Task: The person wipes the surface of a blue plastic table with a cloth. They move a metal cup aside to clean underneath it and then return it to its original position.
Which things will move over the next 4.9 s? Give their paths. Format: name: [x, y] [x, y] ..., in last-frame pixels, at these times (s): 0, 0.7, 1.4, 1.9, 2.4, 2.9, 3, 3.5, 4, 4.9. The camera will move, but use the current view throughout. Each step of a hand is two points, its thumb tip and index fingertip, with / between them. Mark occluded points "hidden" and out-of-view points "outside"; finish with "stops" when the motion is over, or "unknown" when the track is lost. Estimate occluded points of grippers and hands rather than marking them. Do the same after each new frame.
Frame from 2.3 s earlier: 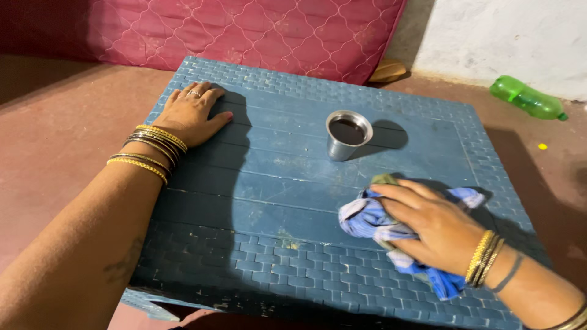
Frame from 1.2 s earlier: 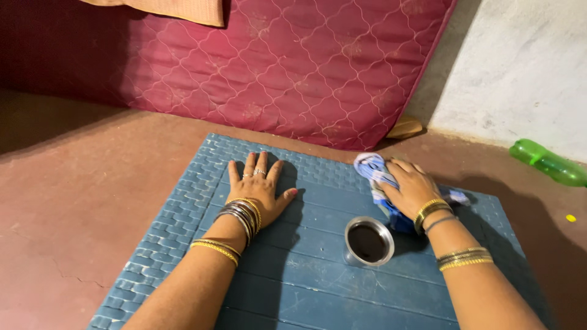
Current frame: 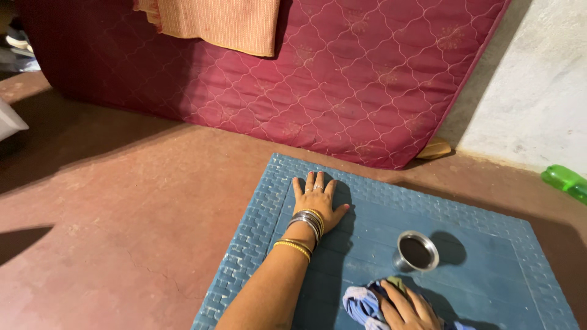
blue checked cloth: [378, 304] [335, 287] [312, 201] [322, 239] [359, 288] [349, 291] [348, 289] [341, 273] [359, 291] outside
left hand: [347, 208]/[332, 179] [299, 190]/[291, 176] [298, 182]/[278, 166] [295, 180]/[279, 166] [298, 188]/[281, 174] [309, 220]/[290, 192] [312, 232]/[292, 203] [319, 239]/[298, 212] [320, 239]/[297, 210] [302, 248]/[284, 219]
right hand: [382, 314]/[379, 290] [320, 313]/[323, 273] [290, 197]/[292, 177] [296, 245]/[294, 215] [353, 299]/[341, 284] [346, 304]/[337, 284] [343, 311]/[337, 283] [344, 279]/[339, 265] [352, 310]/[346, 276] outside/[477, 328]

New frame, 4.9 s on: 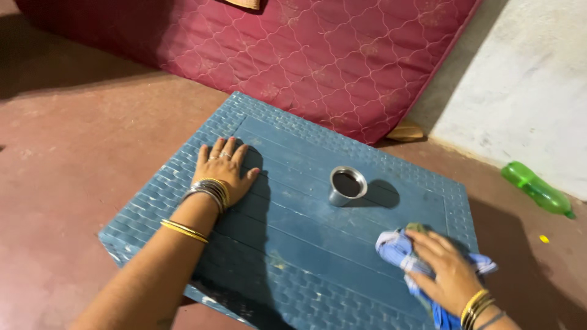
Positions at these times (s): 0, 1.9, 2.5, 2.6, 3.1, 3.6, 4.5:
blue checked cloth: [417, 264] [430, 157] [426, 276] [415, 281] [413, 312] [436, 240] [384, 270]
left hand: [257, 170]/[244, 144] [312, 151]/[277, 121] [326, 240]/[306, 216] [325, 247]/[305, 221] [308, 241]/[294, 217] [315, 214]/[277, 198] unknown
right hand: [411, 274]/[410, 247] [426, 164]/[426, 133] [415, 273]/[412, 242] [401, 279]/[400, 249] [409, 312]/[397, 282] [428, 241]/[424, 216] [373, 276]/[365, 246]

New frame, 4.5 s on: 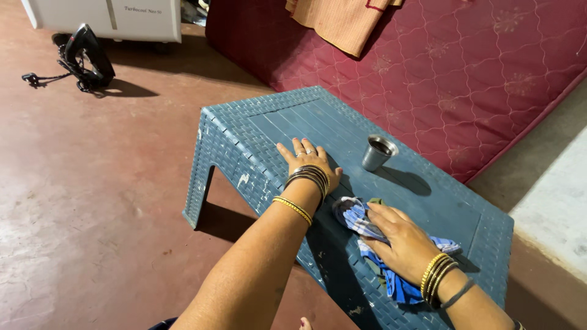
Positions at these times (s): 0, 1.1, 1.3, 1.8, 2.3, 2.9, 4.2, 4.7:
blue checked cloth: [381, 243] [379, 234] [362, 250] [366, 229] [387, 210] [435, 224] [446, 285] [353, 214]
right hand: [367, 241]/[370, 214] [357, 228]/[365, 202] [344, 261]/[347, 218] [364, 229]/[355, 200] [371, 206]/[383, 191] [434, 217]/[425, 192] [422, 279]/[410, 252] [332, 201]/[330, 188]

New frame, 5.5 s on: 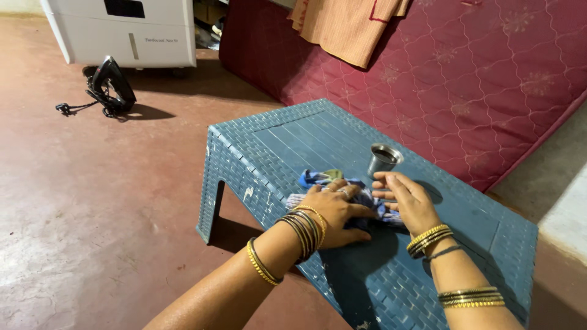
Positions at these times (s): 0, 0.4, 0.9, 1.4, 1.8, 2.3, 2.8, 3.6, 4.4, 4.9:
blue checked cloth: [335, 192] [246, 135] [302, 157] [299, 129] [252, 122] [269, 174] [221, 125] [284, 225] [252, 176] [268, 180]
left hand: [370, 241]/[376, 213] [284, 156]/[273, 134] [336, 187]/[335, 165] [331, 148]/[325, 132] [285, 136]/[276, 124] [308, 204]/[304, 178] [247, 132]/[222, 116] [314, 241]/[296, 227] [269, 181]/[248, 161] [285, 187]/[275, 161]
right hand: [393, 176]/[377, 178] [380, 189]/[373, 189] [375, 194]/[370, 194] [372, 195]/[367, 196] [369, 199]/[366, 195] [365, 204]/[364, 195] [367, 201]/[365, 192] [365, 205]/[364, 192] stops

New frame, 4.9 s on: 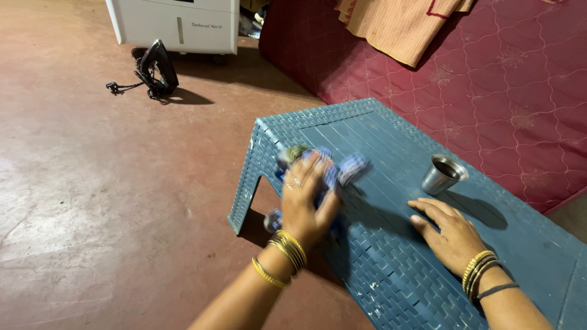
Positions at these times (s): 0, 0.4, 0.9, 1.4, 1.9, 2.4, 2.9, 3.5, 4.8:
blue checked cloth: [316, 182] [268, 131] [338, 204] [279, 130] [329, 189] [313, 172] [311, 166] [327, 99] [330, 164]
left hand: [335, 191]/[326, 162] [299, 126]/[286, 117] [384, 230]/[367, 211] [314, 135]/[302, 127] [376, 205]/[359, 197] [327, 148]/[310, 127] [319, 165]/[299, 139] [325, 103]/[305, 78] [364, 204]/[351, 164]

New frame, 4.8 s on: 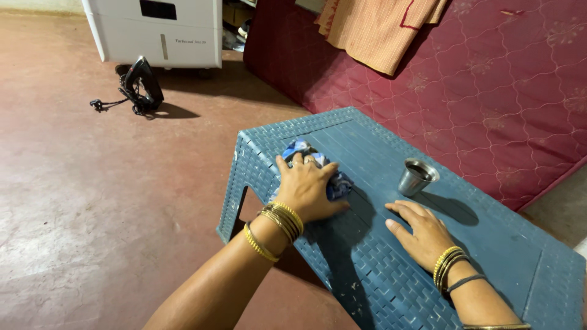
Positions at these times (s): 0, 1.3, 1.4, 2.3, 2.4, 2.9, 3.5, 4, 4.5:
blue checked cloth: [310, 172] [251, 162] [243, 152] [352, 183] [377, 197] [360, 224] [403, 227] [482, 239] [391, 226]
left hand: [344, 208]/[331, 171] [261, 163]/[245, 151] [249, 147]/[236, 146] [368, 212]/[376, 186] [385, 226]/[392, 189] [351, 174]/[344, 160] [346, 176]/[336, 159] [348, 173]/[337, 157] [364, 178]/[342, 154]
right hand: [389, 223]/[389, 207] [392, 221]/[390, 205] [392, 220]/[391, 204] [405, 204]/[400, 196] [410, 195]/[405, 186] [365, 229]/[377, 209] [388, 258]/[396, 228] [457, 242]/[473, 230] [371, 246]/[372, 213]

